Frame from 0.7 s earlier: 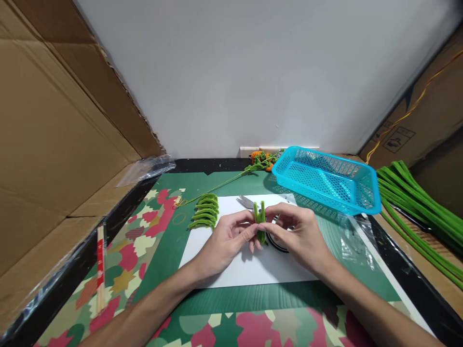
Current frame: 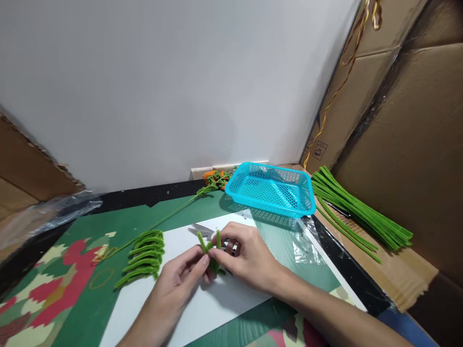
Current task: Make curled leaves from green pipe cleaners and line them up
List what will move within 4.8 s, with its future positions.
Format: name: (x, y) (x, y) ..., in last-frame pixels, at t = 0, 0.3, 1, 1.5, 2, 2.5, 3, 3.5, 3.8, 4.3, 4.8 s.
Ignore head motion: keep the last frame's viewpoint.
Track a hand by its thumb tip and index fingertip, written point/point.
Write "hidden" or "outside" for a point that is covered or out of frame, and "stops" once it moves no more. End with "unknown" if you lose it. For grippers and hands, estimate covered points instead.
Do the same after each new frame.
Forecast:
green pipe cleaner leaf: (212, 254) (212, 255) (196, 248) (206, 258) (202, 262) (201, 261) (197, 260) (199, 262) stops
left hand: (214, 257)/(212, 273) (217, 256)/(211, 274) (204, 245)/(203, 246) (211, 257)/(209, 263) (207, 255)/(206, 274) (207, 255)/(206, 263) (201, 252)/(200, 250) (210, 257)/(207, 253) (212, 258)/(210, 259) (210, 254)/(207, 259) (212, 256)/(217, 257)
right hand: (211, 253)/(210, 254) (214, 250)/(213, 255) (204, 253)/(214, 250) (210, 241)/(209, 238) (216, 254)/(206, 268) (217, 252)/(205, 249) (215, 254)/(209, 252) (216, 256)/(212, 264) (217, 257)/(211, 264) (216, 257)/(215, 265) (215, 259)/(210, 259)

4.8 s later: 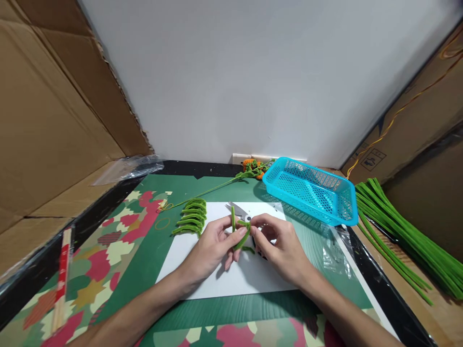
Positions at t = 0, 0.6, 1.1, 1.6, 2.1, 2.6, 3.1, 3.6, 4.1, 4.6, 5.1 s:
left hand: (251, 227)/(251, 230) (255, 241)/(248, 241) (254, 237)/(253, 236) (256, 243)/(248, 252) unknown
right hand: (252, 230)/(247, 229) (250, 228)/(247, 228) (260, 229)/(253, 217) (260, 234)/(245, 225) unknown

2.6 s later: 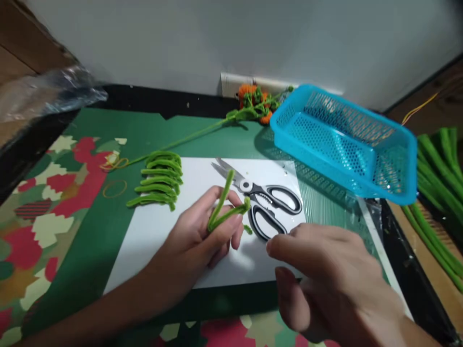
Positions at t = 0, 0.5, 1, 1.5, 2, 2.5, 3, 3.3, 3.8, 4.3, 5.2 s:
green pipe cleaner leaf: (226, 209) (228, 221) (227, 226) (215, 216) (211, 218) (221, 225) (216, 223) (219, 229) (216, 225) (221, 222) (224, 220)
left hand: (246, 212)/(241, 208) (245, 231)/(247, 236) (244, 232)/(235, 239) (233, 213)/(228, 230) (234, 214)/(231, 227) (234, 217)/(221, 234) (238, 219)/(228, 228) (241, 227)/(227, 228) (240, 225)/(227, 229) (238, 231)/(224, 230) (240, 226)/(220, 229)
right hand: (267, 258)/(258, 252) (265, 225)/(244, 205) (257, 210)/(249, 205) (248, 228)/(241, 239) (247, 226)/(233, 219) (251, 232)/(230, 237) (247, 225)/(235, 227) (243, 223)/(238, 229) (243, 227)/(232, 228) (246, 232)/(233, 231) (244, 238)/(232, 240)

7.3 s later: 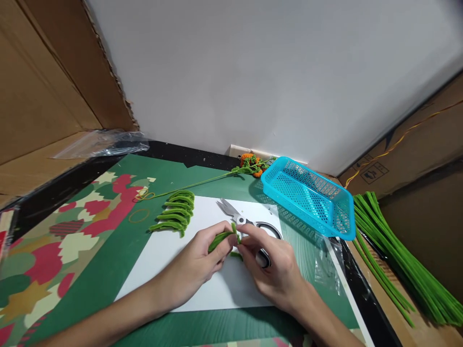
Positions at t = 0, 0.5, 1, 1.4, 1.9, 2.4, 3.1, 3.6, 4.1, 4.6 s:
green pipe cleaner leaf: (223, 237) (222, 241) (227, 242) (230, 246) (227, 243) (225, 244) (223, 241) (224, 238) stops
left hand: (239, 237)/(236, 246) (239, 238)/(237, 248) (240, 244)/(230, 254) (242, 250)/(232, 260) (245, 243)/(236, 251) (240, 242)/(240, 250) (239, 241)/(235, 249) (239, 239)/(238, 246) (238, 238)/(235, 249) (240, 237)/(237, 238)
right hand: (243, 250)/(233, 231) (240, 256)/(227, 234) (241, 248)/(239, 250) (245, 249)/(241, 258) (248, 247)/(239, 242) (245, 253)/(234, 237) (239, 255)/(236, 234) (239, 254)/(234, 227) (243, 253)/(238, 224) (246, 251)/(238, 226)

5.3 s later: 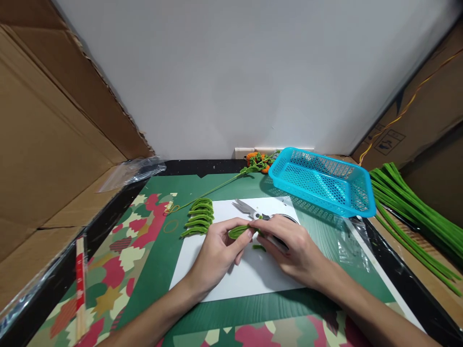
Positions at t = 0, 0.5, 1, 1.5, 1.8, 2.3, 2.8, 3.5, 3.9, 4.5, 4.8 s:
green pipe cleaner leaf: (240, 231) (241, 235) (244, 238) (246, 246) (244, 246) (252, 246) (242, 244) (245, 245) (246, 246) (260, 247) (262, 242)
left hand: (256, 230)/(256, 229) (257, 233)/(256, 238) (262, 238)/(260, 246) (264, 252)/(253, 268) (258, 245)/(263, 250) (261, 233)/(264, 248) (259, 244)/(257, 249) (268, 245)/(258, 253) (261, 240)/(263, 246) (267, 245)/(258, 259) (255, 249)/(260, 262)
right hand: (264, 239)/(249, 227) (258, 248)/(248, 223) (266, 238)/(256, 236) (267, 254)/(262, 264) (258, 242)/(267, 259) (265, 247)/(263, 251) (260, 241)/(266, 256) (268, 248)/(263, 256) (261, 242)/(267, 255) (272, 247)/(265, 254) (262, 237)/(270, 252)

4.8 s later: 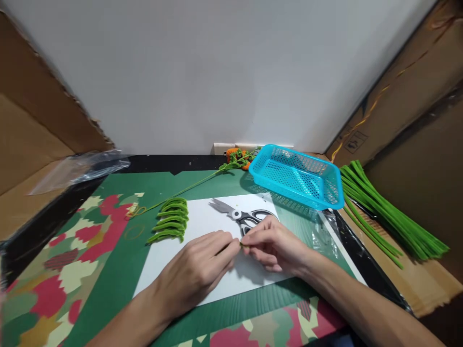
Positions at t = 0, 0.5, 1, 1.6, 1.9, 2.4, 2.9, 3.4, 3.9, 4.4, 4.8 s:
green pipe cleaner leaf: (239, 244) (223, 241) (223, 249) (239, 241) (238, 236) (218, 245) (221, 238) (226, 247) (219, 249) (243, 235) (241, 238)
left hand: (232, 252)/(238, 264) (243, 239)/(237, 248) (239, 241)/(237, 251) (230, 248)/(234, 260) (239, 237)/(238, 251) (233, 243)/(230, 250) (234, 239)/(233, 226) (243, 244)/(238, 242) (243, 240)/(237, 219) (248, 243)/(245, 253) (247, 245)/(241, 262)
right hand: (239, 239)/(247, 254) (247, 239)/(241, 242) (245, 242)/(239, 249) (242, 237)/(244, 253) (249, 239)/(239, 244) (242, 249)/(240, 260) (246, 228)/(247, 246) (242, 240)/(236, 238) (243, 245)/(236, 248) (256, 214)/(254, 218) (241, 229)/(235, 229)

